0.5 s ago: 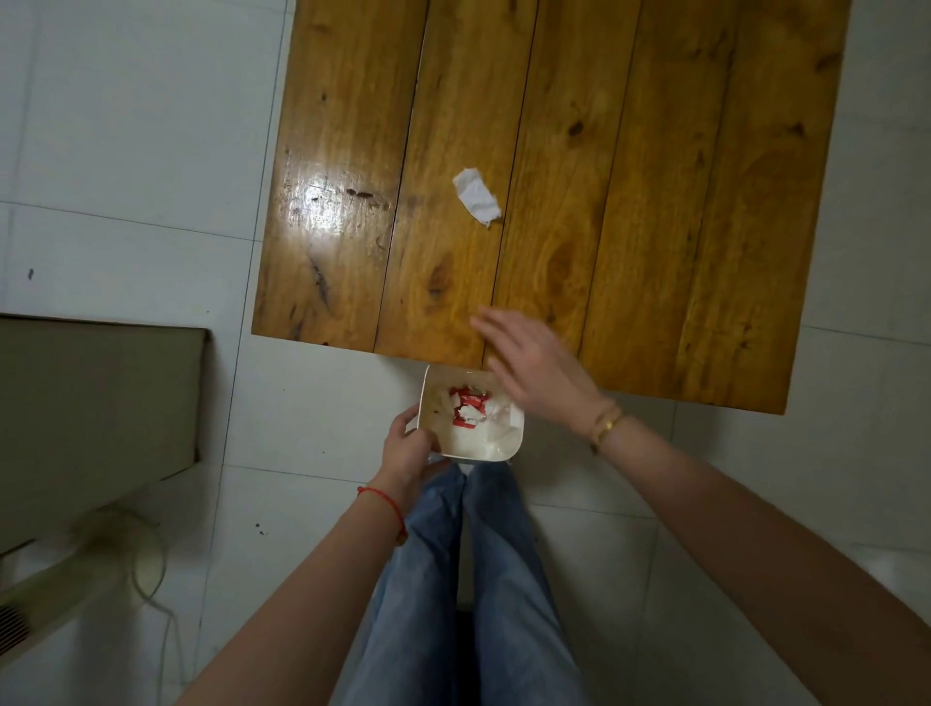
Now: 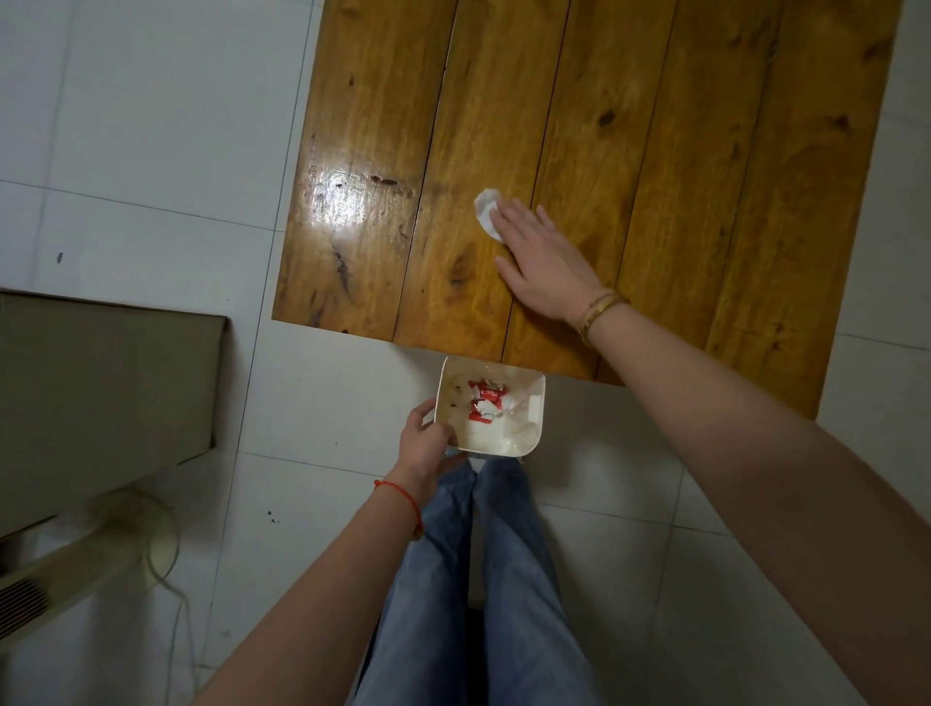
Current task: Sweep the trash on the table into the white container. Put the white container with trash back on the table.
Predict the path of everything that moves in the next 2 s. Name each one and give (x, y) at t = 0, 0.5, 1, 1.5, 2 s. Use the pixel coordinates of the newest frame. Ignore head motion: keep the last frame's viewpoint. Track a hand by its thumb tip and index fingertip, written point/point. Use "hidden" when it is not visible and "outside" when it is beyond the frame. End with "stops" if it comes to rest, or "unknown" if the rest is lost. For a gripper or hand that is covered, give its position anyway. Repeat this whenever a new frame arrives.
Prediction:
white square container: (490, 408) (493, 424) (530, 422) (567, 177) (499, 73)
crumpled white tissue: (490, 214) (496, 441) (539, 454) (574, 183) (505, 35)
left hand: (458, 439)/(441, 403) (457, 467)/(444, 425) (482, 466)/(477, 424) (497, 183)/(484, 150) (448, 57)/(438, 62)
right hand: (497, 257)/(496, 211) (510, 453)/(496, 408) (592, 425)/(581, 398) (643, 199)/(635, 169) (562, 70)/(569, 52)

